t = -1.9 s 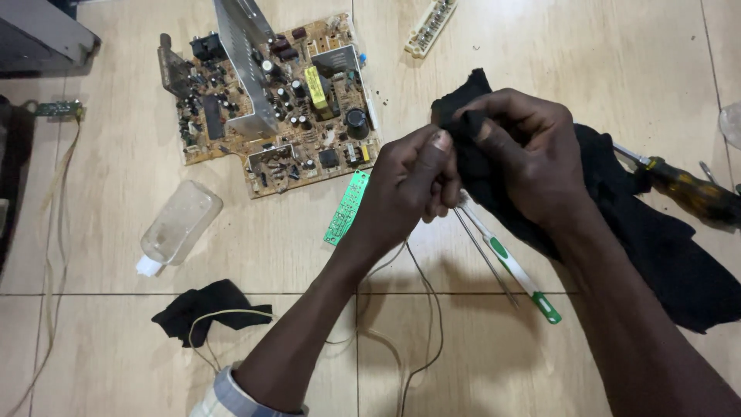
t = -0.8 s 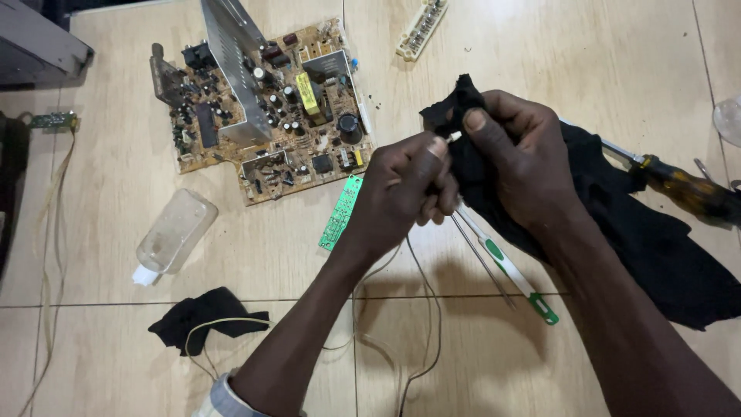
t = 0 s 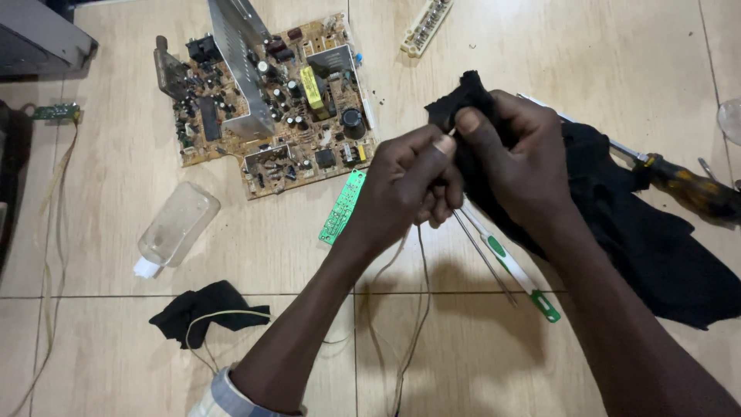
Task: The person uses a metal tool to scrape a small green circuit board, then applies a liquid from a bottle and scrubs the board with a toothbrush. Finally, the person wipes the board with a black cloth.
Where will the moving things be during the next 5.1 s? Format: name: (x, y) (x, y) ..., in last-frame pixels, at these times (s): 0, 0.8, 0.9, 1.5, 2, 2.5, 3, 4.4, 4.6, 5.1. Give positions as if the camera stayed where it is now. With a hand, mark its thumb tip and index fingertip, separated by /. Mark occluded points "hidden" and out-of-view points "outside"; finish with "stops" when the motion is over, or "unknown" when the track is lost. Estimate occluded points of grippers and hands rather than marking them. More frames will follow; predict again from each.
large black cloth: (609, 210) (611, 206) (612, 207) (619, 213) (626, 213) (627, 216) (627, 214) (628, 220) (622, 217) (643, 212)
thin cable with white connector and small brown board: (426, 290) (386, 250) (387, 251) (378, 258) (382, 250) (383, 255) (380, 268) (449, 159) (437, 189) (472, 226)
left hand: (452, 141)/(450, 173) (439, 144)/(428, 114) (445, 149)/(437, 121) (461, 162)/(454, 129) (454, 150)/(450, 114) (457, 151)/(450, 112) (466, 154)/(457, 109) outside/(375, 12) (405, 30)/(404, 35) (472, 86)/(473, 80)
right hand: (464, 111)/(474, 142) (456, 146)/(449, 91) (454, 150)/(444, 102) (474, 120)/(466, 104) (542, 105)/(510, 82) (467, 124)/(464, 110) (476, 113)/(464, 108) (445, 148)/(462, 132) (463, 123)/(468, 108) (475, 124)/(490, 101)

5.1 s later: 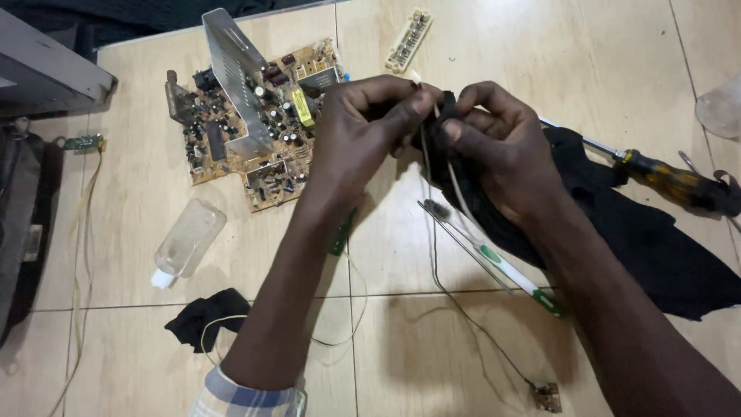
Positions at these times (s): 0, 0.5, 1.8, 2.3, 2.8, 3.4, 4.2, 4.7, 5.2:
large black cloth: (604, 206) (589, 205) (575, 198) (593, 199) (602, 216) (607, 213) (615, 211) stops
thin cable with white connector and small brown board: (446, 226) (442, 240) (206, 78) (214, 88) (470, 43) outside (536, 21) (565, 13) (572, 22)
left hand: (435, 101)/(438, 95) (436, 109)/(432, 121) outside outside (283, 17)/outside (499, 138)/(458, 124) (434, 124)/(431, 107) (459, 147)/(444, 117) (463, 159)/(451, 131)
right hand: (446, 134)/(460, 112) (438, 143)/(471, 123) (427, 160)/(424, 139) (428, 170)/(414, 156) (464, 120)/(458, 111) (483, 106)/(494, 103) (466, 109)/(450, 99) (465, 112)/(467, 86) (466, 107)/(466, 108)

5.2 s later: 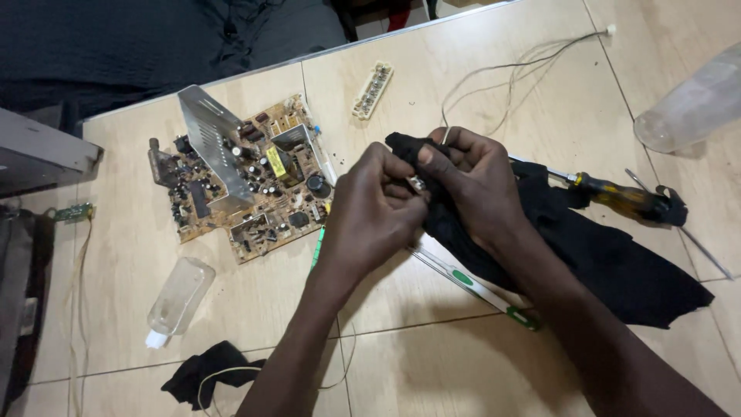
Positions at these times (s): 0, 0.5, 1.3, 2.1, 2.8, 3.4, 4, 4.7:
thin cable with white connector and small brown board: (498, 72) (488, 86) (442, 142) (422, 185) (431, 217) (444, 262) (417, 267) (400, 265)
left hand: (421, 198)/(408, 174) (416, 184)/(405, 177) (393, 233)/(390, 235) (407, 263)/(402, 283) (436, 244)/(429, 274) (428, 313)/(410, 325) (390, 291)/(381, 320) (375, 284)/(376, 311)
right hand: (419, 150)/(422, 148) (422, 147)/(429, 126) (420, 147)/(424, 125) (434, 147)/(429, 123) (418, 151)/(417, 123) (433, 143)/(429, 133) (458, 118)/(443, 141) (446, 120)/(428, 126)

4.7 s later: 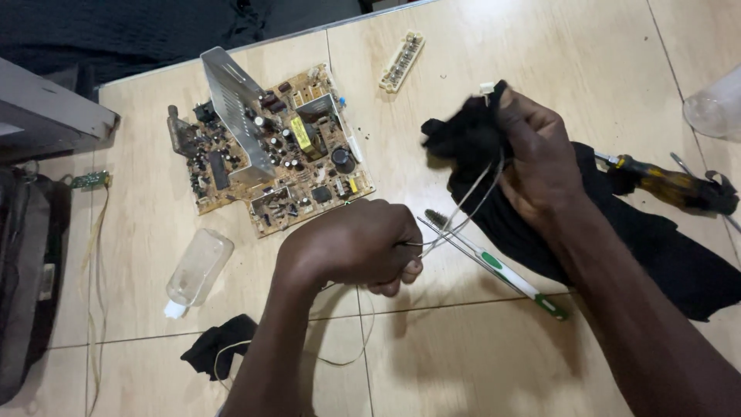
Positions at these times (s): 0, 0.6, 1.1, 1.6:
thin cable with white connector and small brown board: (431, 243) (468, 235) (445, 254) (392, 262)
left hand: (404, 261)/(405, 288) (488, 250)/(455, 245) (474, 196)/(479, 225) (466, 178)/(464, 199)
right hand: (490, 91)/(468, 97) (482, 102)/(463, 113) (491, 97)/(472, 126) (461, 116)/(461, 126)

